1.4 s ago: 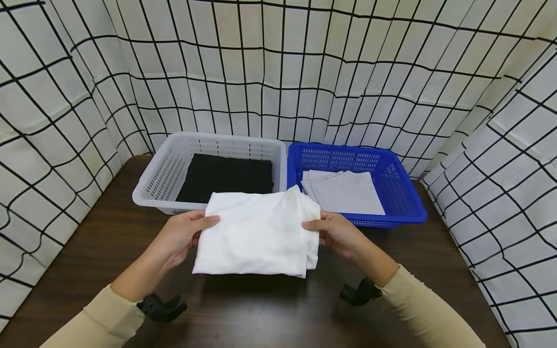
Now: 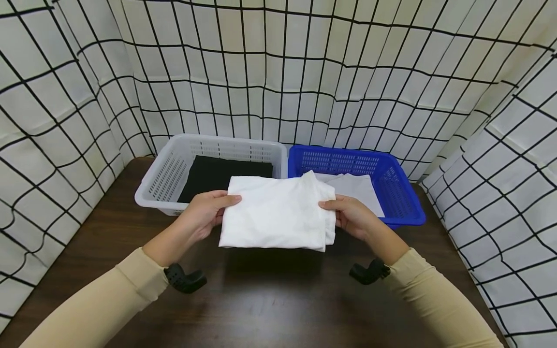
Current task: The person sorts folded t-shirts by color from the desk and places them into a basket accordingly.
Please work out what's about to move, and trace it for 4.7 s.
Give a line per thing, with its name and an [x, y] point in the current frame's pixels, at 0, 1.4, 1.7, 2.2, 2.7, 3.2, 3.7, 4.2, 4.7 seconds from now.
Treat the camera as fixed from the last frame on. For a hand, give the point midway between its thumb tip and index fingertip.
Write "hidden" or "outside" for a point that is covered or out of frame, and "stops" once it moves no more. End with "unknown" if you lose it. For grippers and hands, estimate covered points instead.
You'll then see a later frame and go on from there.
folded white t-shirt: [278, 213] [304, 182] [305, 177] [312, 170] [322, 159] [332, 156] [339, 157] [345, 162] [347, 168]
left hand: [232, 197] [256, 166] [259, 160] [266, 152] [275, 140] [285, 138] [292, 142] [300, 149] [303, 157]
right hand: [307, 202] [329, 174] [331, 171] [337, 165] [344, 156] [353, 151] [358, 149] [362, 151] [362, 157]

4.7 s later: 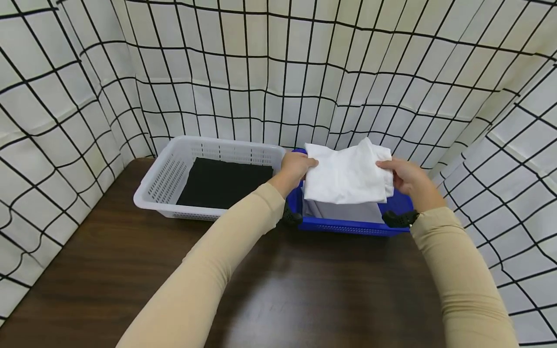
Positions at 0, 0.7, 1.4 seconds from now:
folded white t-shirt: [347, 173] [346, 189] [342, 196]
left hand: [303, 161] [303, 179] [299, 188]
right hand: [362, 162] [360, 178] [356, 185]

